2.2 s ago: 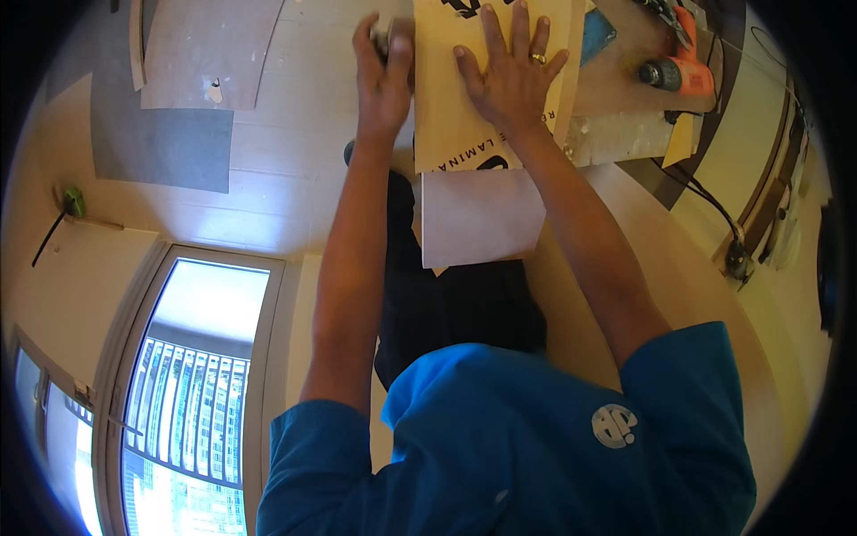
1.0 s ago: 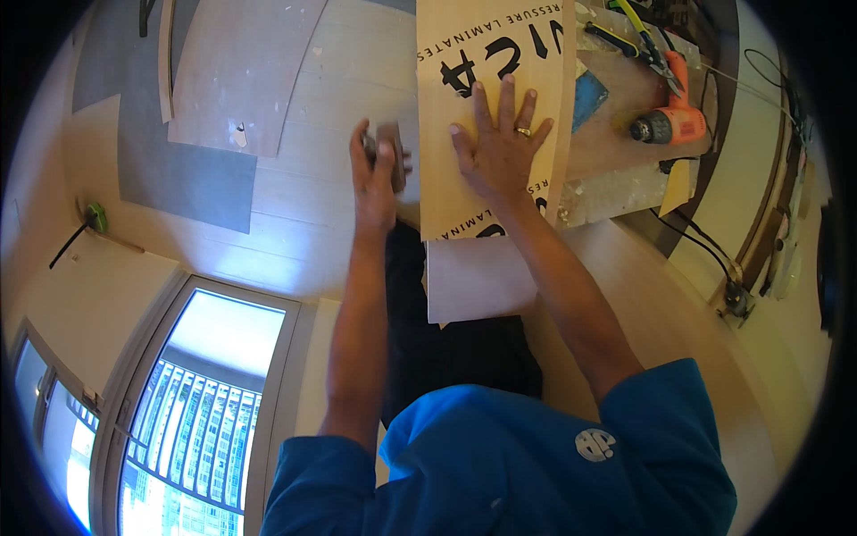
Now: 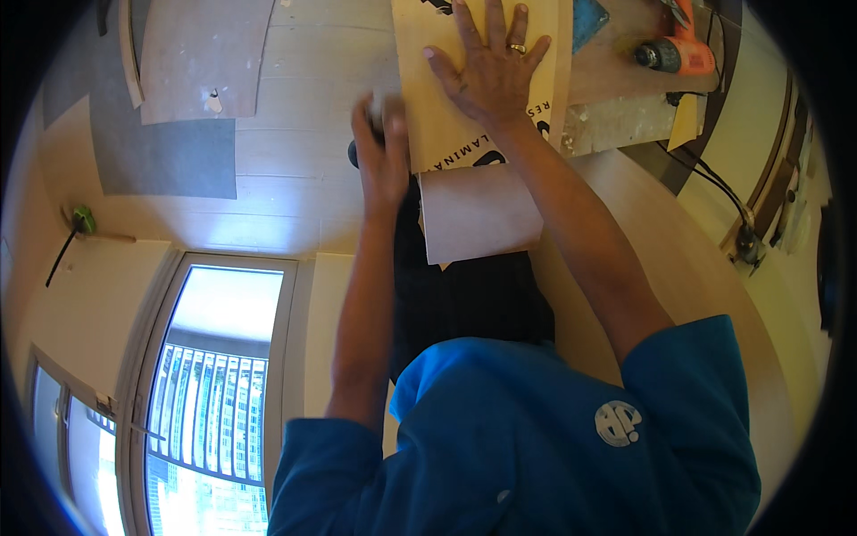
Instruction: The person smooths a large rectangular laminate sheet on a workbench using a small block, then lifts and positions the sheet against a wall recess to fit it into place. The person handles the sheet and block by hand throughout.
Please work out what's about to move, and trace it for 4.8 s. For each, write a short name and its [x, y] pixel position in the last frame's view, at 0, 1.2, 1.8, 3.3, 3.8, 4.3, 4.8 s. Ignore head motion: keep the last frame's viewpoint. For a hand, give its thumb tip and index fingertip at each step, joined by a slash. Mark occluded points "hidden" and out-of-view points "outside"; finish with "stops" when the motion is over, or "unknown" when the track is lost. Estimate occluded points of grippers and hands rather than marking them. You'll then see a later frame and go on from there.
small wooden block plane: [390, 123] outside [364, 23] [389, 203] [371, 206] [380, 77] [390, 147]
laminate sheet with black lettering: [477, 27] outside hidden [479, 15] [478, 19] outside outside
left hand: [401, 120]/[373, 100] outside [365, 4]/outside [391, 204]/[376, 182] [370, 199]/[353, 178] [377, 64]/[354, 50] [394, 135]/[371, 112]

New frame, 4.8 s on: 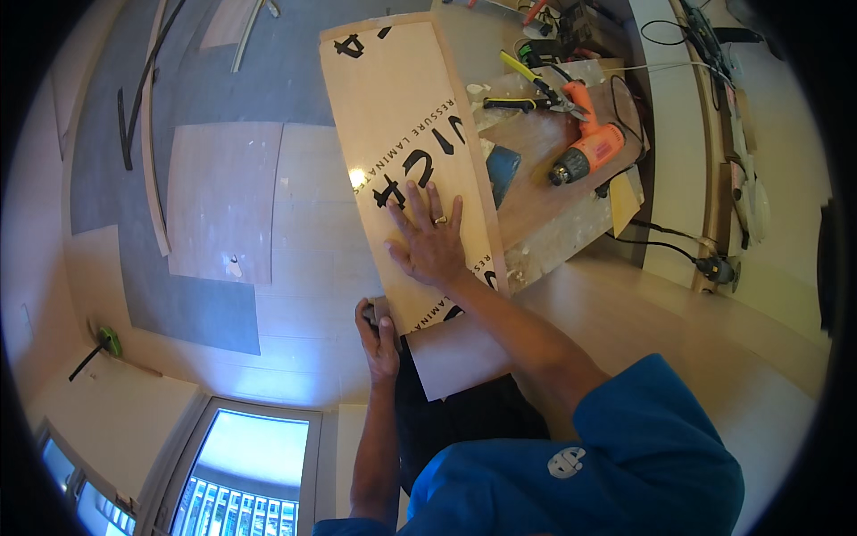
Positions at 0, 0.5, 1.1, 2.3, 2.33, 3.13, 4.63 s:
small wooden block plane: [379, 318] [389, 338] [333, 167] [397, 322] [397, 327] [346, 208] [331, 186]
laminate sheet with black lettering: [407, 161] [411, 182] [402, 173] [422, 244] [423, 250] [430, 260] [424, 260]
left hand: [380, 308]/[361, 291] [390, 334]/[371, 316] [336, 159]/[318, 156] [409, 332]/[389, 306] [409, 337]/[391, 311] [341, 189]/[326, 184] [332, 176]/[316, 174]
right hand: [391, 243]/[392, 203] [391, 237]/[393, 196] [388, 240]/[388, 200] [385, 146]/[388, 103] [385, 153]/[387, 110] [367, 191]/[363, 151] [360, 193]/[357, 153]

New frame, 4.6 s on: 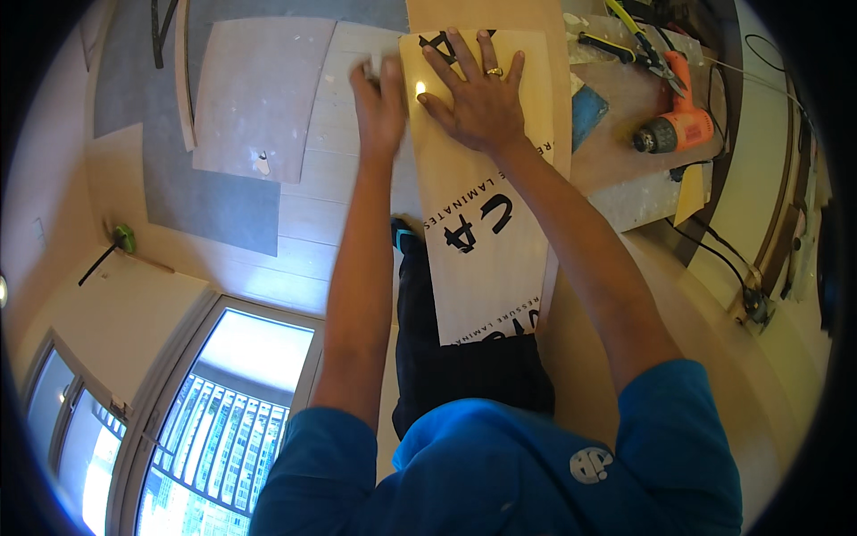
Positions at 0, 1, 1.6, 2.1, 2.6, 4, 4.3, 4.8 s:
small wooden block plane: [388, 83] [372, 209] [414, 217] [402, 214] [400, 116] [404, 168] [378, 45] [380, 38]
laminate sheet with black lettering: [485, 190] [466, 201] [466, 201] [474, 197] [480, 192] [488, 184] [479, 187] [478, 181]
left hand: [392, 71]/[372, 67] [346, 180]/[384, 177] [394, 275]/[401, 234] [412, 227]/[392, 201] [413, 134]/[390, 116] [408, 157]/[390, 142] [392, 52]/[377, 47] [388, 48]/[374, 43]
right hand: [421, 96]/[427, 51] [414, 191]/[374, 137] [418, 214]/[405, 211] [439, 147]/[456, 100] [441, 105]/[459, 57] [446, 109]/[465, 63] [438, 113]/[454, 65] [435, 115]/[447, 69]

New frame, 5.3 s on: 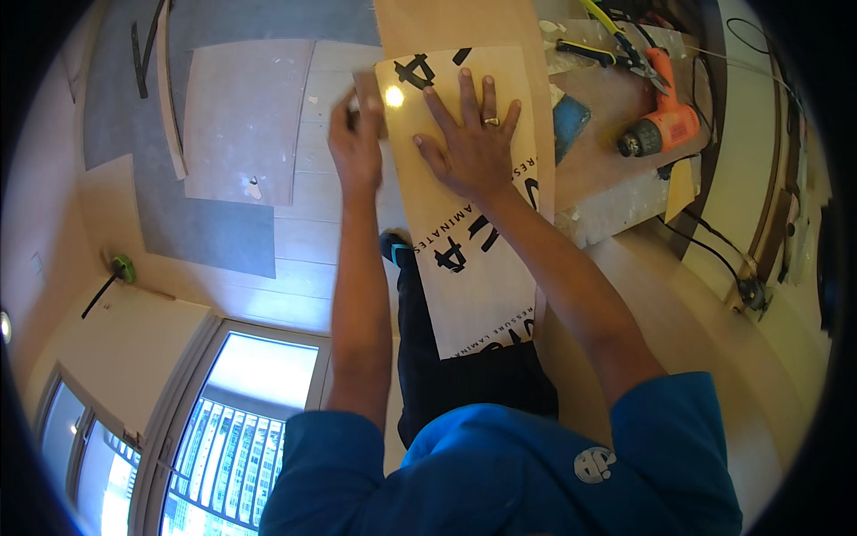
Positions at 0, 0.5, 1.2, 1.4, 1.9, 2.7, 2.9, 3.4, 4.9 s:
small wooden block plane: [368, 102] [365, 105] [400, 246] [412, 267] [384, 212] [390, 194] [387, 235] [374, 168] [398, 257]
laminate sheet with black lettering: [466, 204] [468, 202] [472, 204] [472, 207] [474, 209] [444, 107] [442, 117] [439, 124] [452, 118]
left hand: [377, 111]/[361, 103] [372, 105]/[358, 97] [405, 243]/[390, 228] [421, 273]/[404, 252] [373, 212]/[388, 207] [393, 204]/[394, 189] [395, 247]/[382, 228] [385, 183]/[369, 162] [402, 249]/[385, 227]
right hand: [418, 136]/[427, 88] [421, 133]/[431, 86] [427, 132]/[437, 86] [424, 132]/[433, 85] [430, 129]/[442, 78] [433, 130]/[443, 82] [426, 173]/[430, 124] [423, 168]/[429, 120] [430, 172]/[436, 124]

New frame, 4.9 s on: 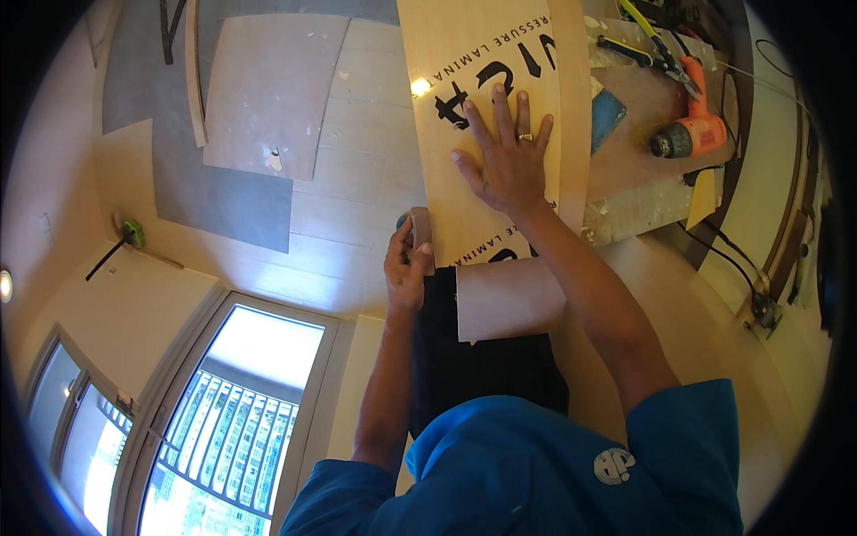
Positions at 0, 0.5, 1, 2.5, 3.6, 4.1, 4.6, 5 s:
small wooden block plane: [420, 237] [413, 207] [360, 39] [373, 73] [475, 243] [390, 219] [462, 264] [429, 261]
laminate sheet with black lettering: [487, 96] [481, 86] [476, 87] [481, 75] [499, 125] [497, 78] [483, 92] [488, 102]
left hand: [426, 228]/[408, 206] [418, 193]/[398, 174] [354, 32]/[350, 30] [362, 54]/[380, 50] [482, 250]/[471, 228] [396, 242]/[384, 215] [466, 286]/[453, 258] [436, 272]/[420, 248]
right hand: [459, 151]/[469, 103] [456, 153]/[466, 103] [453, 147]/[462, 99] [440, 103]/[452, 60] [633, 189]/[631, 184] outside [476, 64]/[482, 25] [466, 85]/[482, 39]

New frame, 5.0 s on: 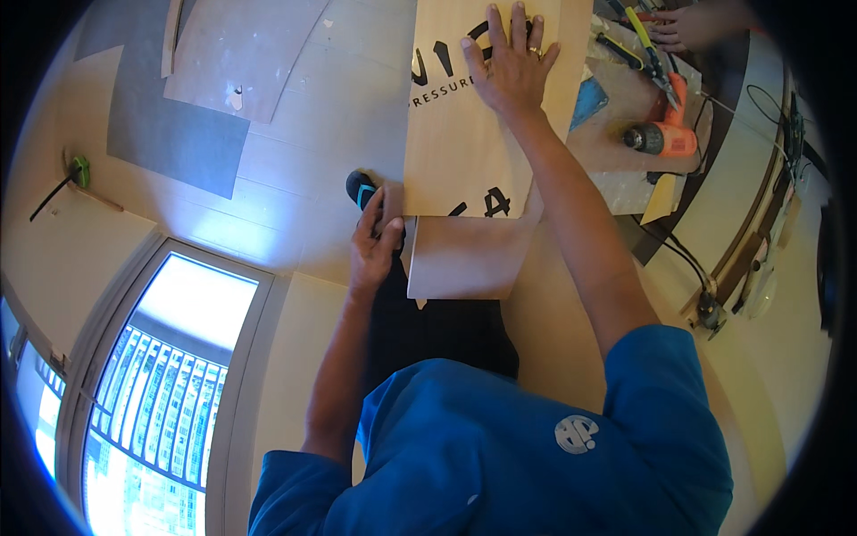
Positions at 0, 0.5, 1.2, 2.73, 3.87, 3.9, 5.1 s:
small wooden block plane: [390, 209] [389, 76] [389, 67] [389, 186] [396, 126] [396, 96] outside
laminate sheet with black lettering: [482, 64] [472, 61] [476, 56] [480, 118] [473, 138] [473, 132] hidden
left hand: [396, 220]/[381, 196] [399, 84]/[379, 68] [390, 61]/[388, 60] [402, 181]/[384, 157] [402, 133]/[384, 115] [405, 100]/[384, 84] outside
right hand: [465, 44]/[492, 7] [457, 43]/[488, 4] [459, 45]/[484, 9] [454, 56]/[477, 18] [441, 29]/outside [440, 27]/outside unknown

